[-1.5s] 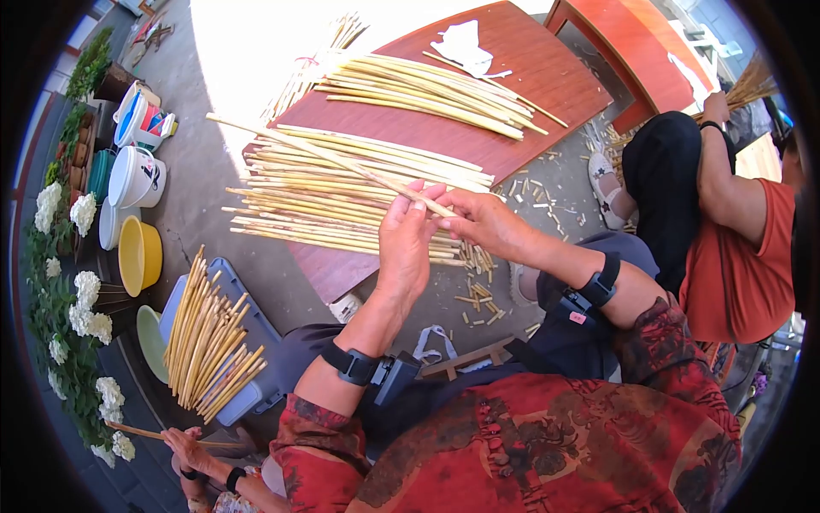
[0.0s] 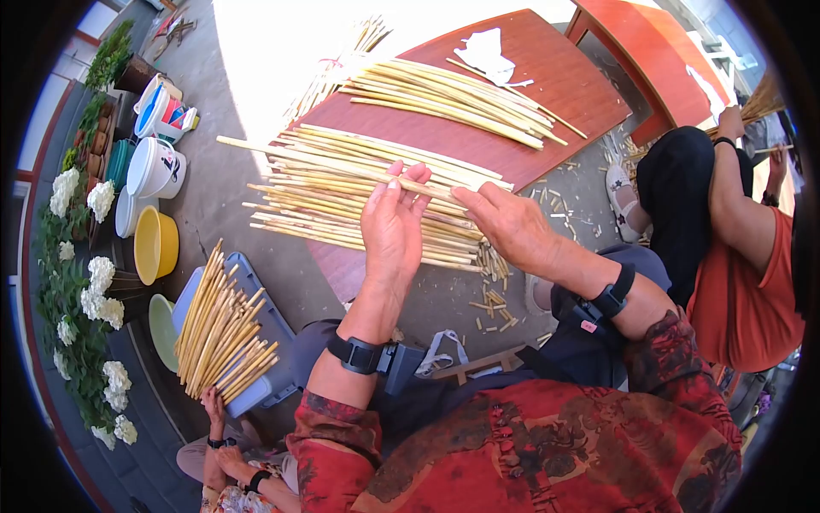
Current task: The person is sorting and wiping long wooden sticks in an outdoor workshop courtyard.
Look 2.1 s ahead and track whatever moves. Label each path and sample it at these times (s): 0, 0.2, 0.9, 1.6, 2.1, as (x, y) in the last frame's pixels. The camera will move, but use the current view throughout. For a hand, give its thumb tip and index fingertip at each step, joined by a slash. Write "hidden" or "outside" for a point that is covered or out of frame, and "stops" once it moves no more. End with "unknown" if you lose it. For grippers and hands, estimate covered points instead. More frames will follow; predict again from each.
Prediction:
left hand: (383, 178)/(392, 160) (390, 183)/(397, 165) (427, 192)/(433, 173) (405, 181)/(412, 162) (406, 184)/(409, 162)

